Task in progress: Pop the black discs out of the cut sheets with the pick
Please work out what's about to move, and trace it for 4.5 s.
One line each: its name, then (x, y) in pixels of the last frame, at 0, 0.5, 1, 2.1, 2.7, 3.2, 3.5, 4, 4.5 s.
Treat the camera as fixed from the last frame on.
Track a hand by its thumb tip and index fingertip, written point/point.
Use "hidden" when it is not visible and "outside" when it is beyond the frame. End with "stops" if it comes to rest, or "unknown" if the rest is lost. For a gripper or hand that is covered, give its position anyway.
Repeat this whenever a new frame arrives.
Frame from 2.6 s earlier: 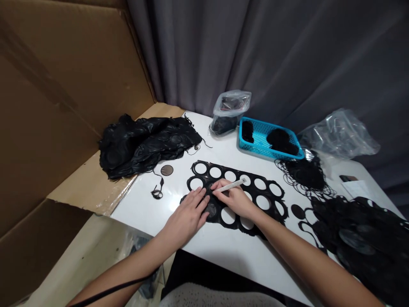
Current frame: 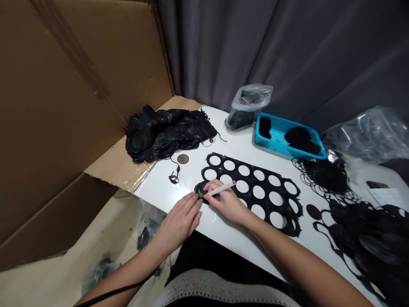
white pick tool: (221, 188) (221, 183) hidden (333, 240) (332, 238) (320, 244) (345, 233) (327, 204) (318, 213)
black cut sheet with round holes: (249, 192) (251, 193) (247, 185) (236, 182) (247, 183) (246, 183) (245, 183) stops
thin black disc: (202, 190) (209, 180) hidden hidden hidden hidden hidden hidden hidden
left hand: (200, 213)/(204, 201) (198, 211)/(204, 201) (207, 202)/(211, 195) (294, 174)/(293, 176) (281, 229)/(292, 222) (280, 229)/(292, 225) (277, 228)/(292, 226) (282, 215)/(290, 204) (280, 215)/(290, 205)
right hand: (207, 194)/(211, 199) (215, 179)/(211, 182) unknown

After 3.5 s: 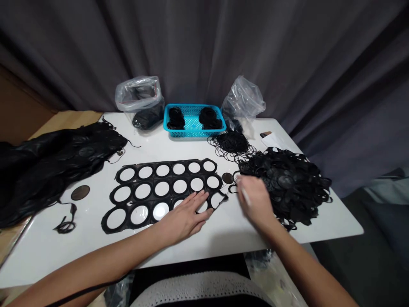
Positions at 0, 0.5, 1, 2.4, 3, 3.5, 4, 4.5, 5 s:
white pick tool: (245, 196) (230, 179) (227, 190) (221, 171) (223, 147) (208, 166) (207, 168) (226, 144) (243, 145)
left hand: (203, 221)/(213, 212) (206, 205)/(210, 192) (205, 206)/(210, 192) (206, 191)/(206, 175) (197, 192)/(194, 174) (193, 195)/(192, 177) (193, 194)/(192, 178) (191, 195)/(191, 178) (189, 198)/(189, 180)
right hand: (239, 188)/(233, 185) (215, 183)/(213, 186) (214, 190)/(212, 192) (209, 173)/(207, 174) (211, 153)/(216, 158) (194, 173)/(196, 175) (194, 173)/(195, 176) (217, 147)/(217, 150) (223, 148)/(229, 153)

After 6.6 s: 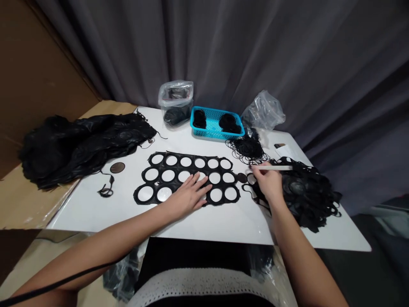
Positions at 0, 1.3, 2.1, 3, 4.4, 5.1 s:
white pick tool: (273, 168) (274, 177) (253, 194) (215, 202) (213, 179) (206, 194)
bunch of thin black rings: hidden hidden (219, 198) (200, 198) (198, 178) (197, 181)
left hand: (206, 203)/(212, 190) (207, 219)/(214, 203) (218, 199)/(219, 179) (193, 221)/(196, 206) (194, 203)/(197, 189) (194, 203)/(198, 189)
right hand: (252, 167)/(254, 172) (255, 173)/(253, 177) (228, 201)/(233, 205) (201, 202)/(205, 208) (199, 182)/(205, 188) (200, 188)/(199, 192)

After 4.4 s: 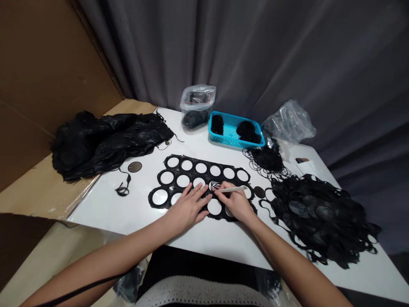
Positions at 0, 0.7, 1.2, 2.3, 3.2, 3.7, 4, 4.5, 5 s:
white pick tool: (231, 189) (222, 204) (263, 166) (247, 177) (233, 169) (230, 170) (224, 179) (233, 153) (214, 167)
bunch of thin black rings: (215, 186) (213, 188) (238, 168) (226, 181) hidden hidden hidden hidden hidden
left hand: (207, 211)/(212, 196) (207, 211)/(213, 196) (211, 205)/(213, 194) (228, 185)/(228, 169) (207, 191)/(212, 179) (208, 192)/(213, 178) (208, 192)/(213, 178) (203, 193)/(205, 174) (198, 193)/(199, 177)
right hand: (216, 190)/(222, 197) (216, 196)/(214, 200) (242, 166)/(248, 172) (232, 178)/(237, 183) (218, 172)/(223, 176) (216, 172)/(218, 176) (216, 176)/(215, 180) (219, 157)/(225, 162) (200, 171)/(206, 175)

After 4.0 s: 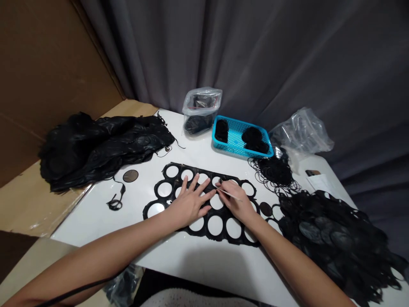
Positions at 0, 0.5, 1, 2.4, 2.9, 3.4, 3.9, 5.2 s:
white pick tool: (228, 194) (239, 164) (218, 179) (224, 168) (218, 171) (209, 165) (200, 177) (182, 176)
black cut sheet with round holes: (204, 203) (205, 205) (204, 205) (200, 214) (200, 214) (203, 209) stops
bunch of thin black rings: hidden hidden hidden (201, 179) (195, 180) (196, 168) hidden (168, 177)
left hand: (209, 207)/(216, 191) (204, 207)/(207, 186) (198, 207)/(200, 188) (197, 179)/(201, 166) (197, 190)/(203, 164) (182, 188)/(185, 181) (182, 203)/(183, 187) (176, 205)/(175, 189)
right hand: (219, 190)/(217, 193) (223, 168)/(229, 173) (202, 183)/(208, 187) (202, 176)/(212, 176) (198, 182)/(209, 182) (190, 171)/(198, 173) (184, 183)/(189, 187) (169, 181)/(174, 185)

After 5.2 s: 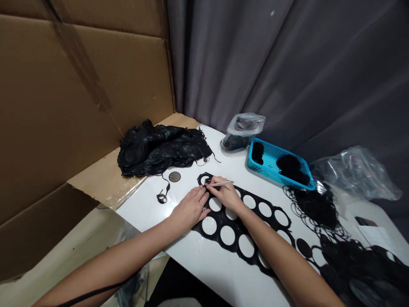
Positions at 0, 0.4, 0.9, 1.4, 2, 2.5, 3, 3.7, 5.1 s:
white pick tool: (220, 183) (229, 161) (225, 184) (220, 200) (243, 166) (237, 208) (230, 212) (259, 216) (283, 225)
bunch of thin black rings: (207, 182) (226, 158) (211, 185) (204, 198) (237, 162) (219, 204) (221, 194) (237, 210) (255, 218)
left hand: (210, 210)/(211, 194) (209, 210)/(210, 195) (199, 220)/(201, 210) (200, 225)/(203, 212) (200, 224)/(203, 211) (213, 229)/(215, 213) (211, 228)/(215, 213) (221, 250)/(225, 232) (223, 257)/(227, 241)
right hand: (208, 186)/(211, 190) (227, 163)/(225, 165) (211, 187)/(218, 192) (204, 203)/(210, 208) (232, 167)/(233, 171) (220, 209)/(225, 215) (226, 198)/(223, 200) (239, 214)/(246, 222) (258, 221)/(266, 230)

